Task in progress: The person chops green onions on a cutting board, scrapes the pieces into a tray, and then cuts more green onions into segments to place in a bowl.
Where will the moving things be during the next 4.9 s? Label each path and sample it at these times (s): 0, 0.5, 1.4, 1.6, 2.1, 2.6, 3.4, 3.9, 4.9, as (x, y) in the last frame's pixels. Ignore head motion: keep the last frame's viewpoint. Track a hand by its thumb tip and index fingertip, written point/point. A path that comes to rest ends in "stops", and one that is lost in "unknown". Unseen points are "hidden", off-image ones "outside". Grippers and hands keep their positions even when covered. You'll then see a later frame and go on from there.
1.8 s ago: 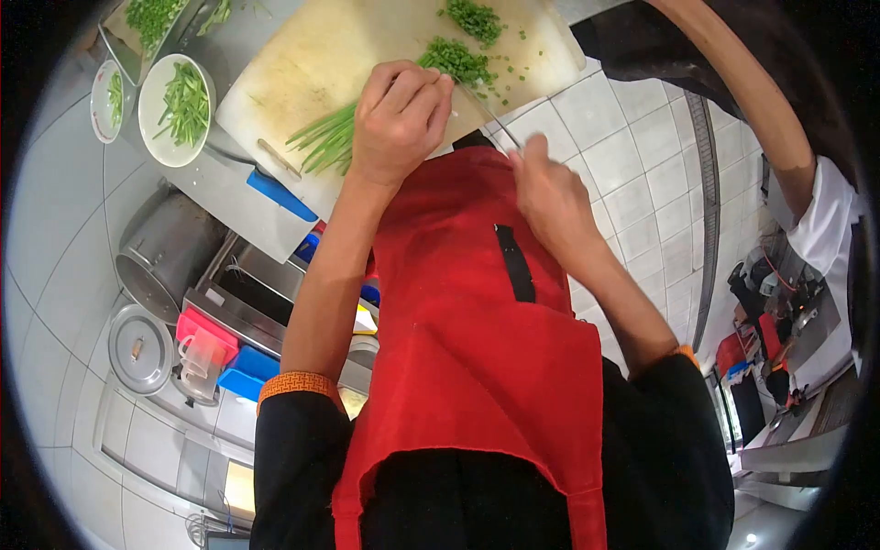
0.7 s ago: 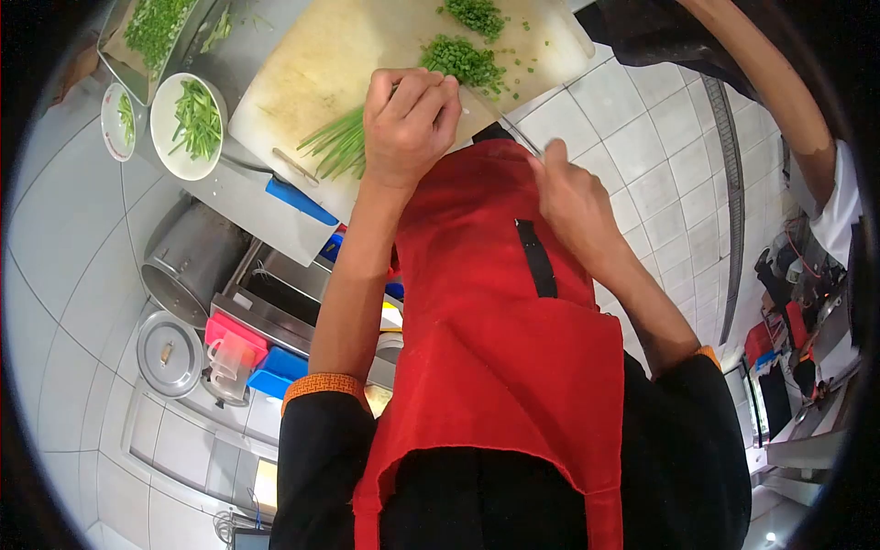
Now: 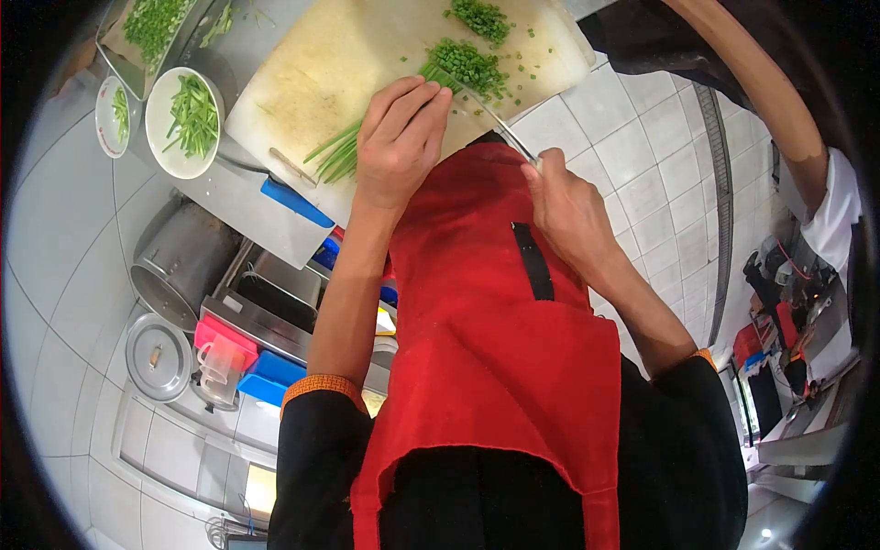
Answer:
white-handled kitchen knife: (503, 126) (491, 122) (486, 121) (502, 137) (500, 139) (497, 138) (475, 144) (484, 154) (467, 138)
bunch of green onion stalks: (360, 135) (362, 137) (361, 138) (359, 138) (357, 141) (354, 143) (347, 150) stops
right hand: (523, 172)/(547, 175) (505, 152)/(532, 152) (498, 150)/(524, 154) (517, 170)/(541, 174) (517, 175)/(541, 179) (511, 172)/(536, 176) (490, 177)/(517, 180) (500, 187)/(524, 191) (485, 172)/(511, 171)

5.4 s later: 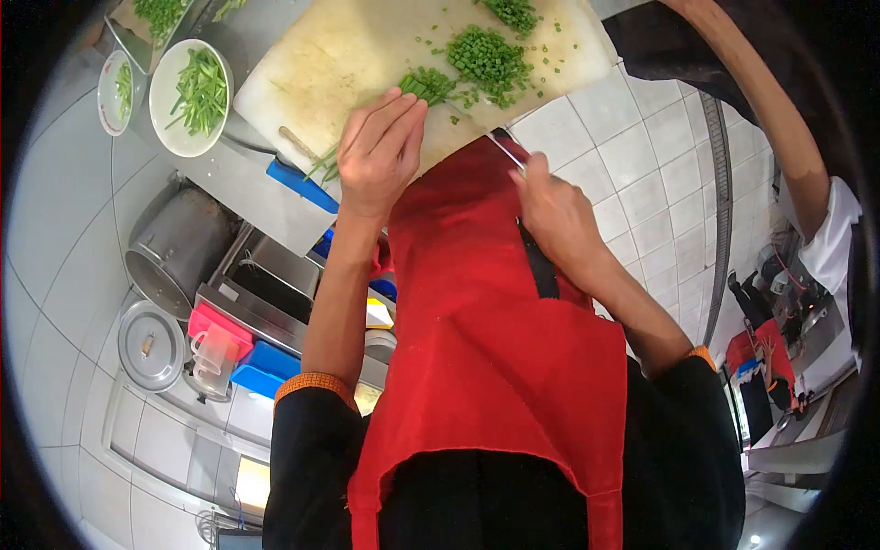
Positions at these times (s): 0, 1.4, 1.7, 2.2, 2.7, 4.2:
white-handled kitchen knife: (498, 143) (497, 143) (478, 134) (499, 151) (474, 135) (501, 152)
right hand: (511, 177)/(536, 179) (515, 182)/(541, 184) (494, 169)/(521, 171) (520, 192)/(542, 194) (494, 170)/(518, 170) (523, 188)/(546, 188)

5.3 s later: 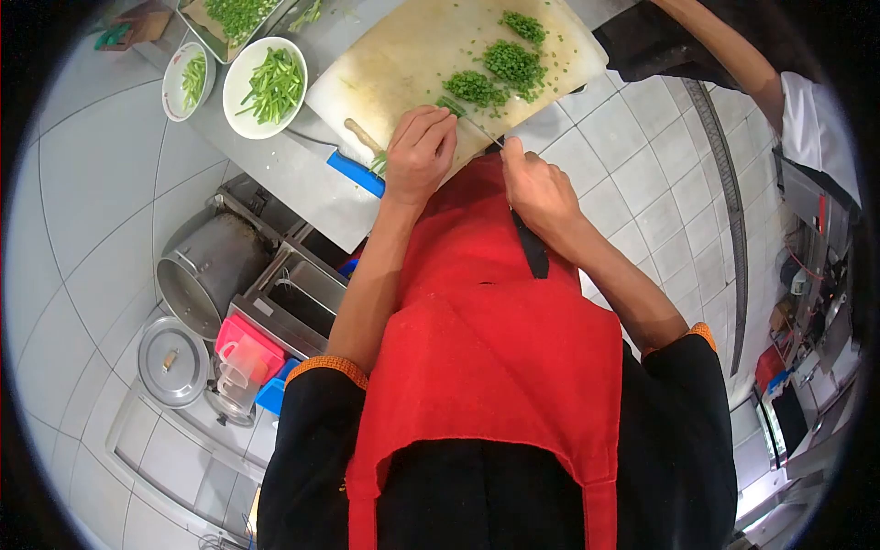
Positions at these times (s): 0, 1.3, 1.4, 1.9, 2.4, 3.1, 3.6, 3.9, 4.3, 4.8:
white-handled kitchen knife: (485, 133) (478, 136) (486, 139) (491, 146) (490, 146) (470, 138) (491, 151) (477, 147) (492, 162) (473, 150)
left hand: (452, 125)/(453, 120) (449, 124)/(452, 121) (448, 122)/(452, 118) (445, 125)/(448, 120) (446, 125)/(449, 121) (444, 126)/(446, 121) (439, 129)/(441, 125) (439, 129)/(440, 126) (441, 133)/(440, 127) (436, 136)/(438, 128)
right hand: (512, 165)/(519, 158) (504, 159)/(506, 156) (510, 166)/(512, 164) (517, 177)/(519, 172) (516, 174)/(518, 170) (495, 161)/(497, 157) (519, 185)/(521, 181) (498, 174)/(500, 169) (523, 196)/(524, 192) (500, 177)/(500, 172)

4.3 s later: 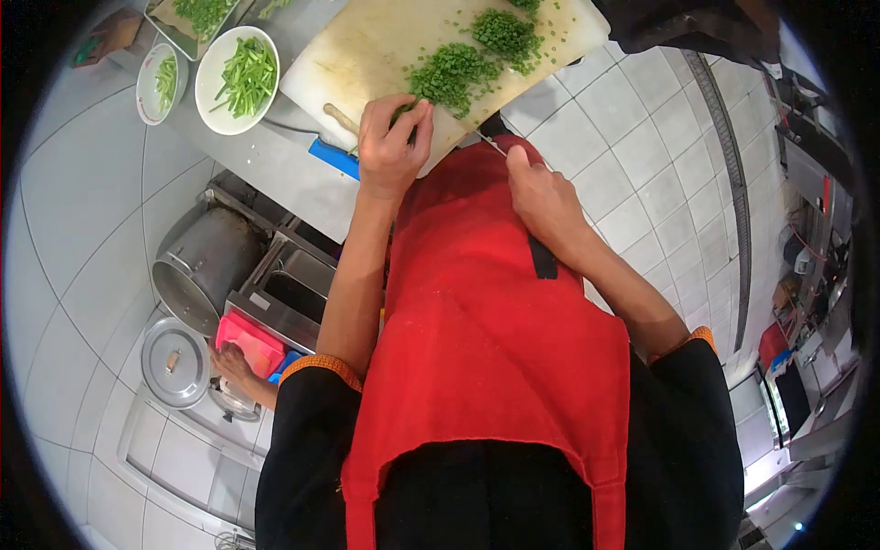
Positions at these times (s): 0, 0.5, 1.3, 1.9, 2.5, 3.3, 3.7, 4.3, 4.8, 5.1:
white-handled kitchen knife: (487, 140) (465, 128) (466, 132) (483, 139) (458, 133) (450, 130) (478, 140) (498, 150) (478, 135) (472, 133)
left hand: (429, 112)/(427, 106) (423, 116)/(425, 108) (419, 118)/(420, 112) (423, 129)/(418, 116) (414, 123)/(417, 115) (416, 124)/(415, 118) (416, 126)/(416, 120) (417, 131)/(413, 130) (405, 135)/(399, 128) (407, 138)/(405, 129)
right hand: (521, 176)/(522, 171) (495, 157)/(496, 152) (497, 163)/(499, 159) (516, 176)/(520, 171) (490, 162)/(490, 158) (485, 157)/(484, 150) (515, 176)/(517, 170) (512, 172)/(519, 166) (494, 166)/(509, 167) (489, 161)/(493, 154)

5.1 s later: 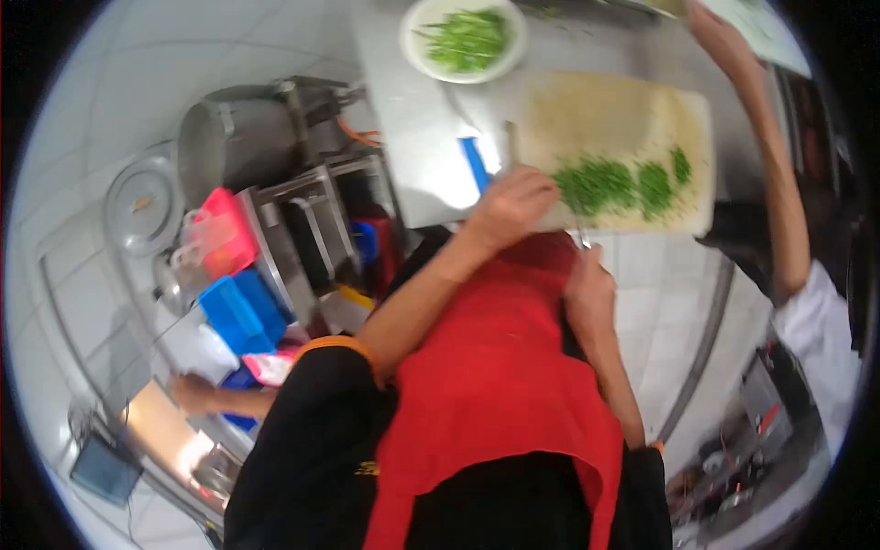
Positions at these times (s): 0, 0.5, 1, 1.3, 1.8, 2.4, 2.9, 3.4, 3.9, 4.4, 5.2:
white-handled kitchen knife: (582, 231) (569, 220) (566, 231) (573, 238) (562, 222) (564, 226) (565, 236) (588, 220) (571, 215) (583, 201) (604, 200)
pile of finely chopped green onions: (610, 187) (610, 187) (610, 187) (610, 187) (610, 187) (610, 187) (610, 187) (603, 183) (606, 182) (623, 173) (630, 172)
left hand: (545, 201)/(552, 194) (547, 197)/(552, 192) (545, 195)/(552, 190) (542, 197)/(547, 193) (543, 196)/(548, 192) (537, 202)/(542, 194) (537, 199)/(543, 194) (530, 213)/(538, 200) (515, 207)/(526, 201) (516, 206)/(527, 202) (523, 206)/(536, 202)
right hand: (579, 258)/(584, 256) (571, 260)/(579, 256) (569, 269)/(575, 266) (572, 272)/(581, 277) (565, 252)/(571, 251) (568, 262)/(575, 264) (568, 269)/(575, 268) (590, 259)/(603, 246) (581, 252)/(585, 226) (584, 245)/(594, 212) (602, 239)/(612, 208)

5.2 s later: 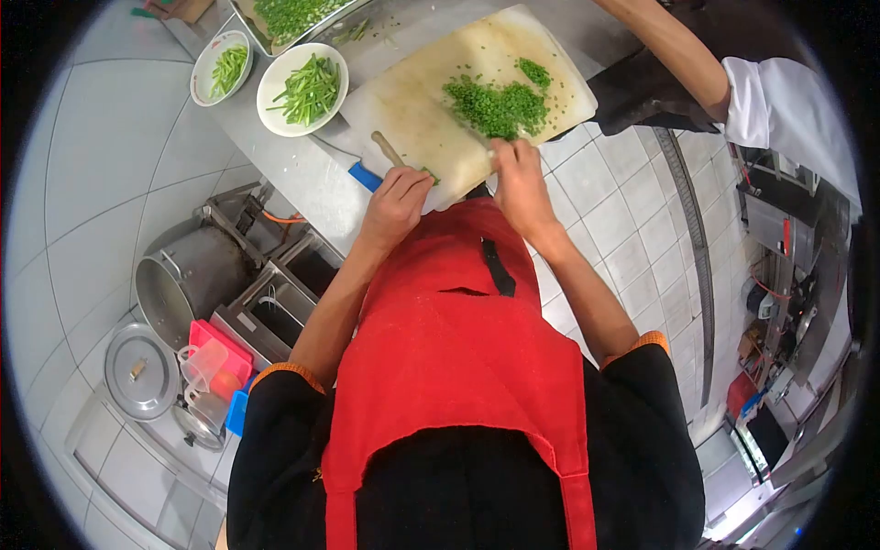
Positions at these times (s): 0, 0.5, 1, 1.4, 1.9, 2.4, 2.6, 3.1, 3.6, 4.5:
white-handled kitchen knife: (484, 142) (492, 147) (480, 169) (481, 171) (478, 170) (480, 185) (488, 189) (467, 171) (484, 199) (482, 190)
bunch of green onion stalks: (422, 179) (446, 138) (444, 143) (442, 141) (441, 143) (439, 147) (438, 145) (436, 144) (430, 154) (429, 156)
left hand: (424, 191)/(431, 180) (451, 150)/(452, 141) (451, 156)/(452, 140) (449, 149)/(451, 144) (447, 149)/(451, 143) (446, 148)/(451, 143) (443, 152)/(450, 146) (442, 154)/(446, 148) stops
right hand: (505, 173)/(493, 143) (491, 180)/(506, 157) (491, 200)/(494, 189) (489, 195)/(494, 193) (487, 196)/(494, 193) (491, 220)/(498, 218) (498, 225)/(507, 225) (478, 201)/(484, 197) (495, 230)/(502, 229) (492, 226)/(501, 225)

